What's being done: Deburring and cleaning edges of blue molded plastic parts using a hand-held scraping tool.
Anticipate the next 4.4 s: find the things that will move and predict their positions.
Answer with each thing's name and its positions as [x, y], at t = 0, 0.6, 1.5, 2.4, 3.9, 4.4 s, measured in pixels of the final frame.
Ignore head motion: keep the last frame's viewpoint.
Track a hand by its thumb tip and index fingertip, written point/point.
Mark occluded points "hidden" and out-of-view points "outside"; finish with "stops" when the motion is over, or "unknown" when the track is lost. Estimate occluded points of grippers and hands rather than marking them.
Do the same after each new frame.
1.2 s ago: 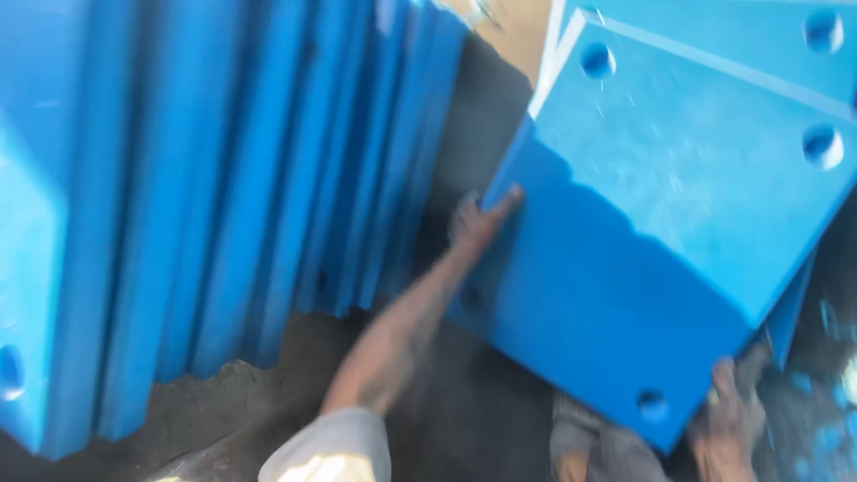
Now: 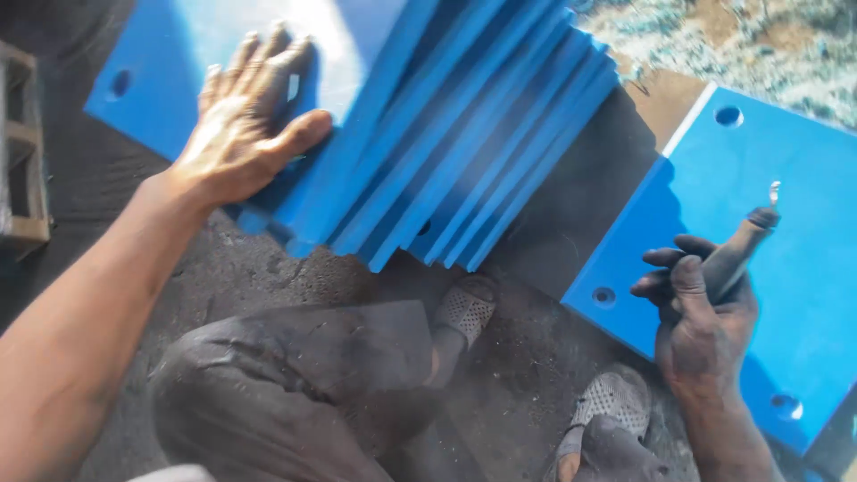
blue plastic plate with corner holes: [757, 261] [757, 261] [645, 232] [626, 263] [631, 265] [645, 265]
hand-held deburring tool: [737, 252] [780, 332] [697, 281] [686, 285] hidden [722, 303]
left hand: [322, 120]/[295, 43] [616, 299]/[608, 247] [647, 296]/[625, 274] [637, 303]/[619, 281] [633, 301]/[619, 284] [648, 305]/[637, 293]
right hand: [688, 258]/[686, 240] [769, 338]/[793, 312] [713, 298]/[712, 282] [699, 298]/[692, 286] [720, 319]/[729, 313] [723, 317]/[748, 317]

